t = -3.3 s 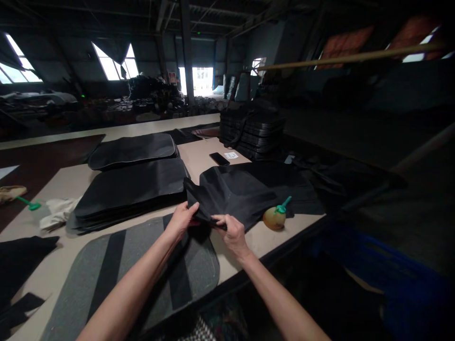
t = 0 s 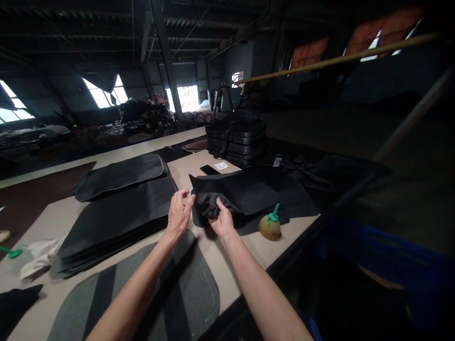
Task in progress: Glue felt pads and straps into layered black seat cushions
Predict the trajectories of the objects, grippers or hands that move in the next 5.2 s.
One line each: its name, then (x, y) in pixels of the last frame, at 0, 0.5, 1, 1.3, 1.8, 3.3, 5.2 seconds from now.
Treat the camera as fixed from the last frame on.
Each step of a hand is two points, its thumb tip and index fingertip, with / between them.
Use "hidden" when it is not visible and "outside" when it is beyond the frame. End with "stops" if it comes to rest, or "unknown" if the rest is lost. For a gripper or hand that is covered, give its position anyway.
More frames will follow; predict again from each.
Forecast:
black lining sheet with printed lettering: (238, 195) (214, 213) (152, 282) (123, 305) (119, 309) (131, 312) (135, 316)
left hand: (195, 197)/(192, 194) (174, 206)/(176, 205) (69, 283)/(76, 273) outside/(11, 330) outside outside outside

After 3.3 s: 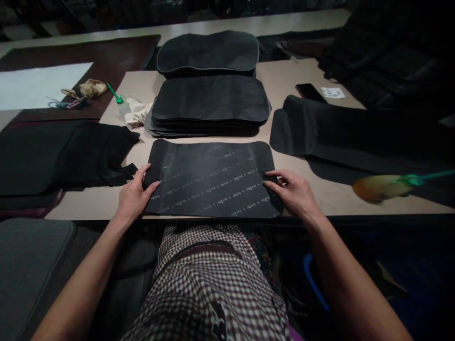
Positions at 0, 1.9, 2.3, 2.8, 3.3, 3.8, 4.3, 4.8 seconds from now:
left hand: (158, 183)/(148, 165) (153, 185)/(147, 170) (154, 185)/(148, 170) (153, 184)/(146, 169) (182, 180)/(179, 158) (185, 180)/(185, 161) (183, 166)/(184, 149) (186, 169)/(186, 151)
right hand: (266, 181)/(266, 176) (263, 191)/(256, 183) unknown

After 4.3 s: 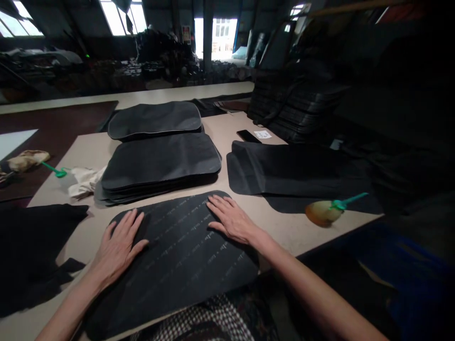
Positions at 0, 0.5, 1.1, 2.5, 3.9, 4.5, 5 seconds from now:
black lining sheet with printed lettering: (178, 258) (184, 250) (182, 237) (180, 240) (178, 256) (196, 261) (203, 257)
left hand: (143, 240)/(143, 217) (147, 240)/(147, 217) (144, 245)/(147, 219) (145, 254)/(132, 226) (163, 281)/(161, 250) (246, 288)/(246, 273) (242, 282)/(248, 270)
right hand: (210, 225)/(208, 204) (224, 198)/(218, 188) (223, 196)/(218, 190) (214, 227)/(204, 212) (285, 251)/(278, 233) (309, 263)/(301, 250) (290, 267)/(280, 253)

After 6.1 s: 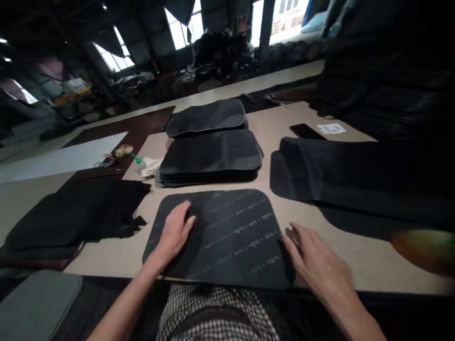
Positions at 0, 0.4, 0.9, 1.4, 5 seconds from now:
black lining sheet with printed lettering: (222, 237) (218, 235) (219, 235) (227, 234) (203, 157)
left hand: (193, 220)/(192, 206) (173, 205)/(168, 199) (170, 202)/(169, 201) unknown
right hand: (287, 237)/(291, 228) (269, 228)/(278, 221) (259, 231)/(261, 227) (264, 226)/(269, 224) (279, 254)/(290, 231)

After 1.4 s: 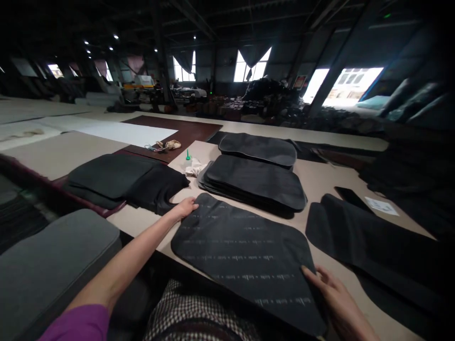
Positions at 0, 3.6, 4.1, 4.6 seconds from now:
black lining sheet with printed lettering: (245, 258) (263, 178) stops
right hand: (303, 263)/(303, 266) (316, 296)/(328, 281) unknown

